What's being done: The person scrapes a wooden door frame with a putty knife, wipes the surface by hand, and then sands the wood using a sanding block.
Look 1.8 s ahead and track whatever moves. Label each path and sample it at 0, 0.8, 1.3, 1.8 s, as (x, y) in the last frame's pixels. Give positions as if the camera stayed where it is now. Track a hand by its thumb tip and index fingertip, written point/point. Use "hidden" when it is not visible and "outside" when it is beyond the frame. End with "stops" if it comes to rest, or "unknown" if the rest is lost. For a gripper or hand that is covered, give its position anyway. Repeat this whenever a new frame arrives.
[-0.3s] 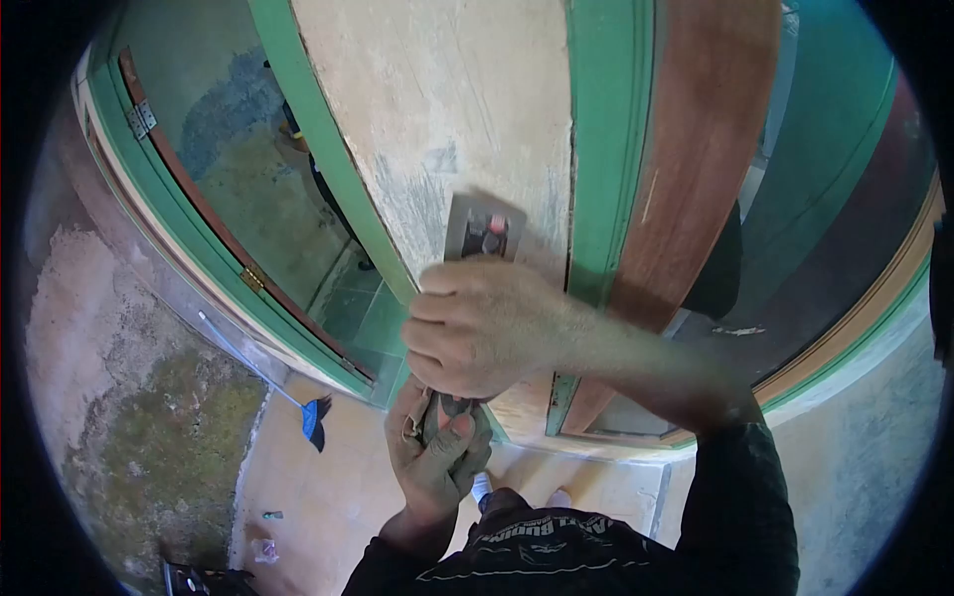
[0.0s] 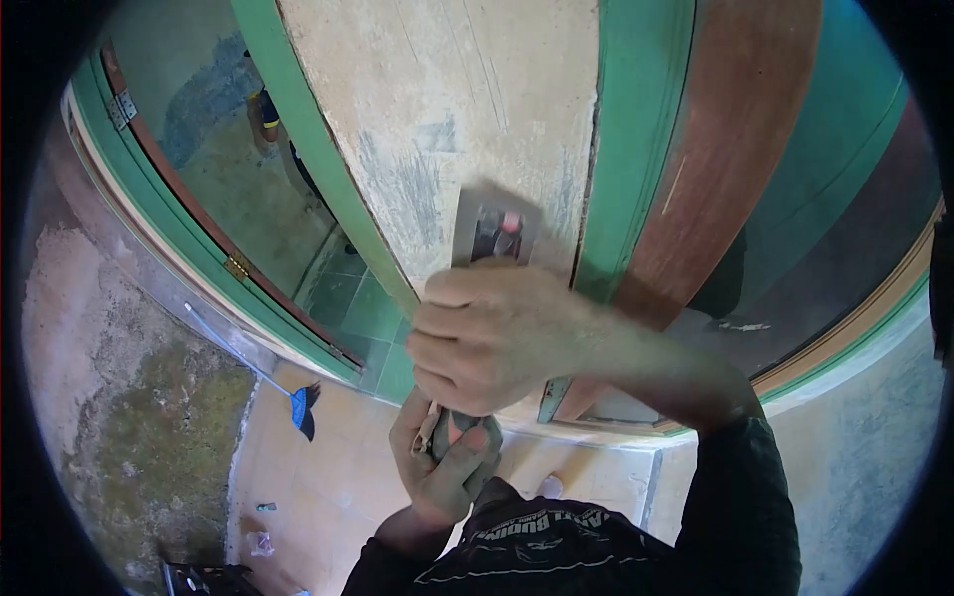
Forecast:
gray scraping tool with red and black handle: (495, 238) (495, 225) (499, 258) (479, 255)
left hand: (479, 427)/(464, 383) (474, 408)/(463, 372) stops
right hand: (458, 359)/(472, 353) (454, 343)/(462, 334) (462, 355)/(472, 346) (457, 363)/(467, 347)

